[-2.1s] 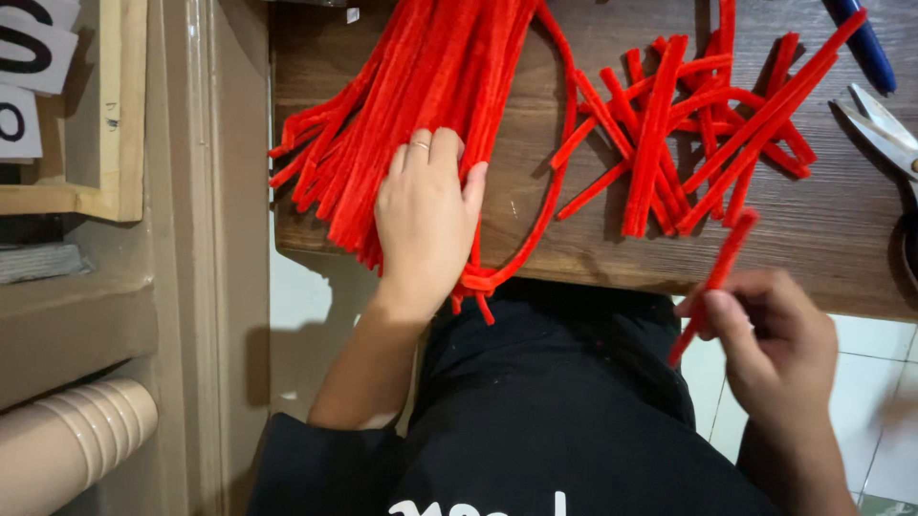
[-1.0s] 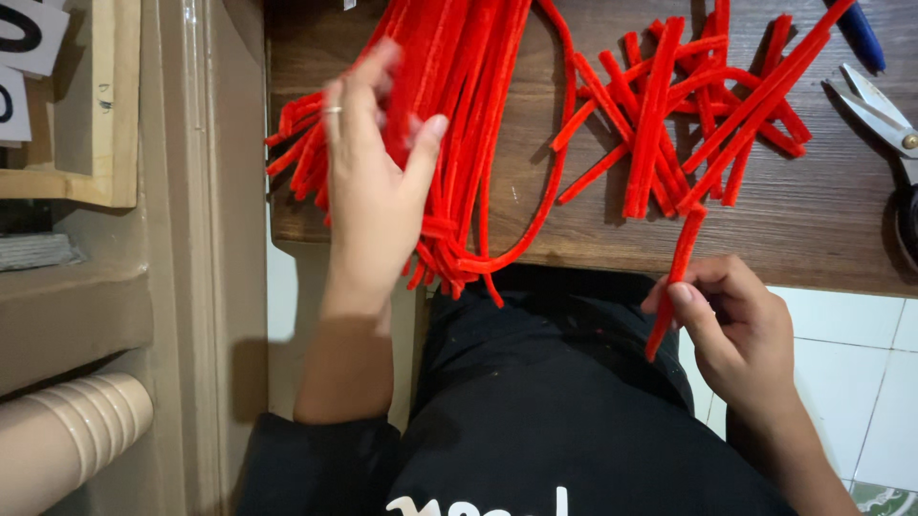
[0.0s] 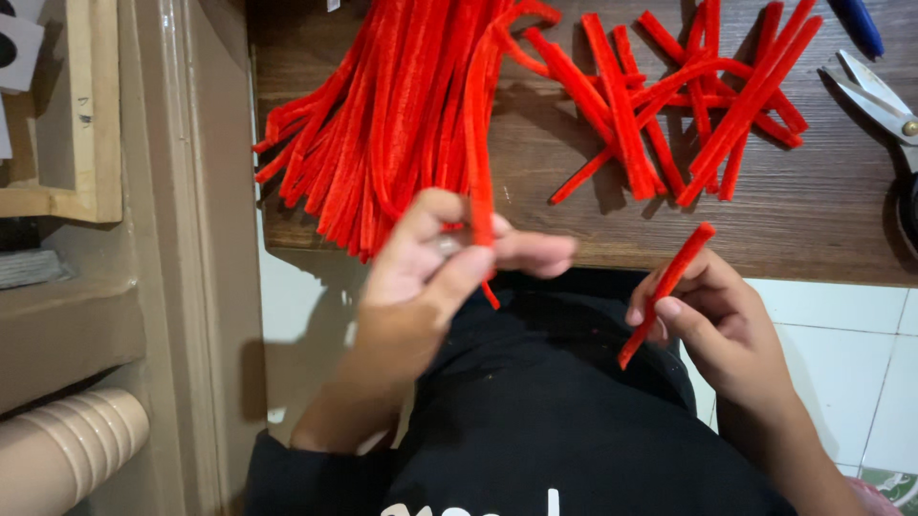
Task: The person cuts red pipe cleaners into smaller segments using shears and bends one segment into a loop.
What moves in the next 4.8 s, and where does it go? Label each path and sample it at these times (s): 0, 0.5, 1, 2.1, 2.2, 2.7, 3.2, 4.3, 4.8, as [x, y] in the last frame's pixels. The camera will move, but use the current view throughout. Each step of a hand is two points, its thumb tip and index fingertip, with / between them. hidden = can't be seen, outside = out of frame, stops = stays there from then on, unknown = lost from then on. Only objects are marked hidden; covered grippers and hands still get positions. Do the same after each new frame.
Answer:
folded red pipe cleaner: [664, 292] [690, 277] [661, 266] [774, 251] [792, 236] [844, 227] outside [674, 228] hidden
long red pipe cleaner: [476, 115] [439, 138] [549, 172] [552, 189] [565, 196] [607, 152] [711, 219] [664, 197] [634, 164]
left hand: [494, 254]/[502, 240] [579, 279]/[587, 266] [653, 325]/[647, 310] [658, 309]/[660, 341] [666, 321]/[675, 333] [662, 307]/[641, 283] [548, 200]/[557, 182] [641, 268]/[683, 245] [623, 258]/[665, 235]
right hand: [660, 300]/[659, 299] [679, 305]/[685, 280] [657, 295]/[657, 290] [684, 306]/[690, 266] [697, 293]/[708, 253] [740, 281]/[759, 255] [878, 302]/[914, 277] [656, 277]/[655, 254] unknown

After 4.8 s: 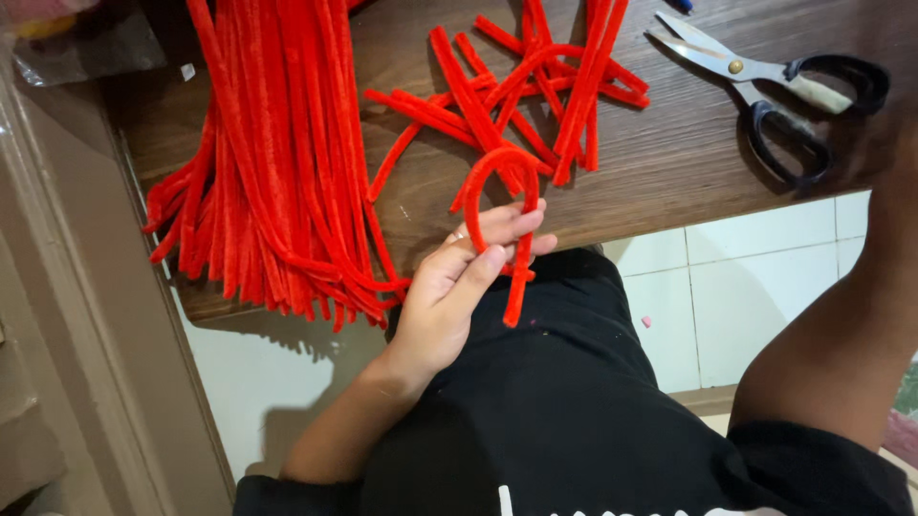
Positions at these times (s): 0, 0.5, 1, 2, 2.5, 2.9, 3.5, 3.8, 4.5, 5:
long red pipe cleaner: [502, 156] [513, 151] [544, 178] [559, 347] [540, 347] [542, 345] [554, 303] [548, 313] [552, 296] [556, 315]
left hand: [503, 249]/[538, 217] [507, 260]/[549, 225] [523, 286]/[569, 254] [535, 279]/[543, 284] [516, 261]/[539, 265] [532, 276]/[554, 274] [541, 269]/[567, 272] [541, 265]/[549, 275] [539, 270]/[554, 268] [551, 304]/[561, 290]

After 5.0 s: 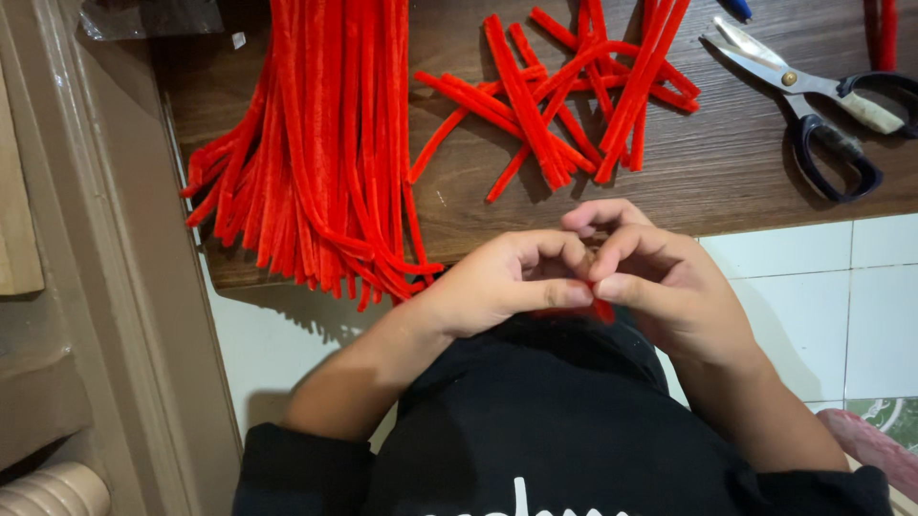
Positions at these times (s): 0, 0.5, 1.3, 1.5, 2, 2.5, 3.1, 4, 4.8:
folded red pipe cleaner: [882, 34] [882, 34] [882, 34] [882, 34] [882, 34] [882, 34] [882, 34] [882, 34] outside
long red pipe cleaner: [591, 308] [606, 335] [553, 195] [549, 195] [523, 199] [521, 199] [527, 200] [561, 209] [698, 20]
left hand: [586, 297]/[596, 284] [594, 304]/[599, 300] [487, 180]/[498, 180] [473, 179]/[495, 160] [447, 167]/[465, 152] [454, 172]/[471, 162] [458, 172]/[481, 167] [499, 186]/[516, 184] [526, 201]/[543, 178]
right hand: [603, 284]/[601, 281] [601, 286]/[603, 285] [633, 285]/[626, 256] [573, 268]/[582, 234] [596, 244]/[602, 246] [605, 241]/[607, 248] [618, 234]/[622, 232] [635, 232]/[635, 218] [868, 43]/[901, 28]

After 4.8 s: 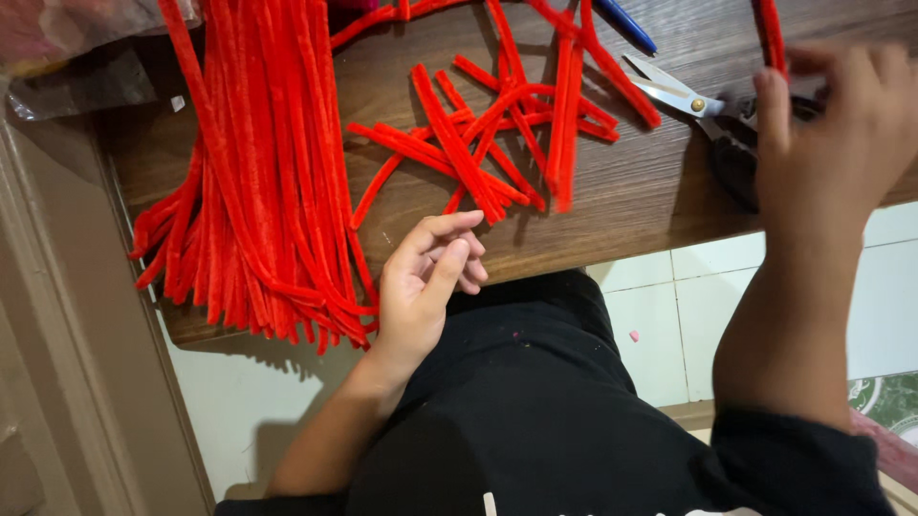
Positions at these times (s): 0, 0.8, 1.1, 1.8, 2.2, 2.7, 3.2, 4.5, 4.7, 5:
folded red pipe cleaner: [770, 34] [499, 275] [485, 269] [115, 134] stops
long red pipe cleaner: hidden hidden hidden hidden hidden hidden [334, 189] [483, 299] [492, 274] [556, 235]
left hand: [461, 244]/[477, 219] [479, 288]/[492, 272] [461, 302]/[461, 278] [118, 168]/[99, 149] [170, 226]/[147, 217] [340, 227]/[318, 229] [341, 240]/[327, 255] [389, 251]/[434, 204] [364, 228]/[415, 194] [308, 237]/[338, 204]
right hand: [763, 75]/[788, 61] [541, 295]/[548, 283] [504, 301]/[506, 291] [529, 295]/[531, 296] [532, 289]/[533, 286] [519, 311]/[518, 305] [520, 311]/[514, 306] [476, 310]/[484, 296] [545, 290]/[533, 275] [680, 229]/[687, 202]

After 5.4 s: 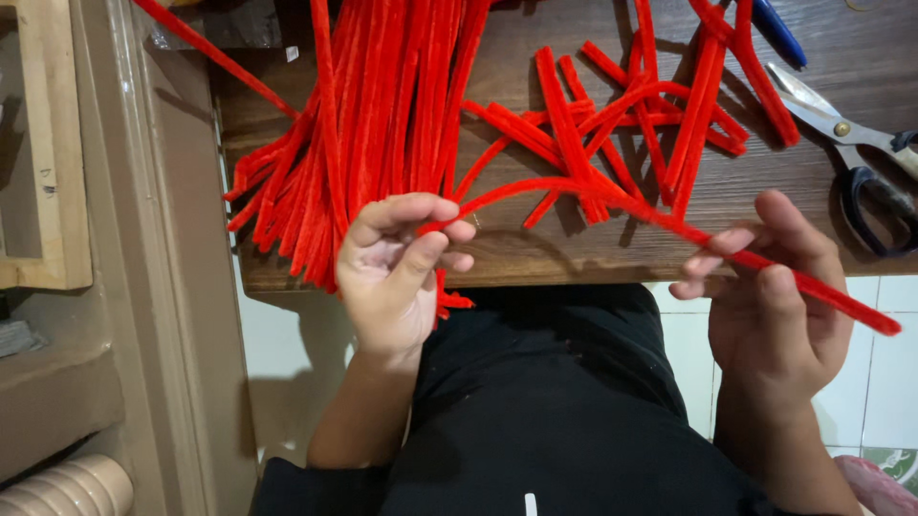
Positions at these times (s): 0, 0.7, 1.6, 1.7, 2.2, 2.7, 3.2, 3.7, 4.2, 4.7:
long red pipe cleaner: [660, 218] [597, 364] [621, 426] [628, 458] [850, 384] [779, 184] [788, 206] [724, 174] [696, 180] [730, 188]
left hand: [437, 235]/[430, 209] [578, 313]/[582, 279] [550, 273]/[552, 265] [559, 272]/[560, 260] [583, 274]/[589, 268] [606, 319]/[615, 323] [615, 327]/[614, 343] [622, 338]/[630, 353] [623, 344]/[626, 368] [629, 369]/[623, 387]
right hand: [782, 273]/[778, 202] [637, 311]/[634, 286] [611, 321]/[630, 264] [584, 340]/[631, 259] [619, 307]/[630, 256] [630, 301]/[616, 292] [630, 310]/[645, 290] [623, 303]/[637, 287] [633, 311]/[638, 297] [697, 266]/[696, 253]

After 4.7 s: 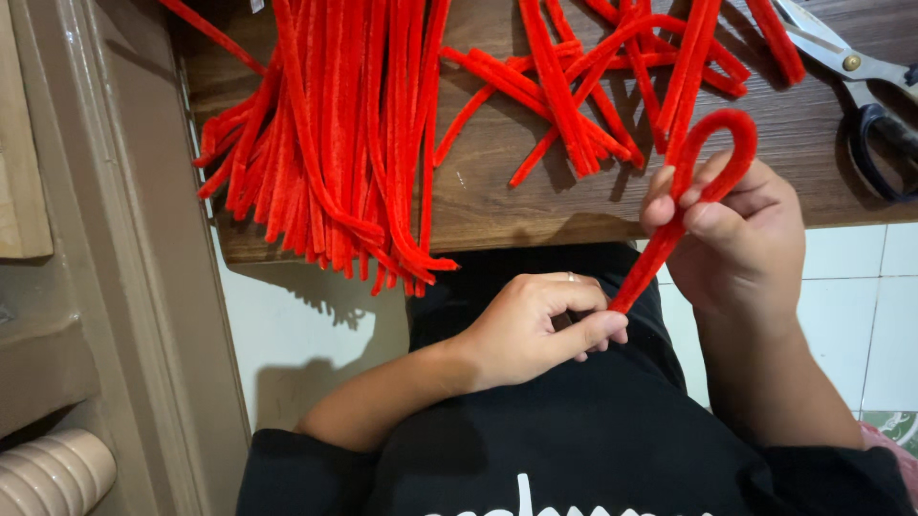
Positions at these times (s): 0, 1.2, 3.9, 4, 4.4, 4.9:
long red pipe cleaner: [729, 122] [714, 243] hidden hidden hidden hidden
red pipe cleaner segment: [693, 80] [693, 80] [693, 80] [693, 80] [709, 74] [695, 173]
left hand: [621, 325]/[615, 345] [631, 332]/[616, 350] [628, 327]/[622, 322] [622, 314]/[621, 315] [593, 287]/[604, 286] [636, 246]/[656, 227]
right hand: [692, 210]/[691, 198] [790, 208]/[754, 181] unknown

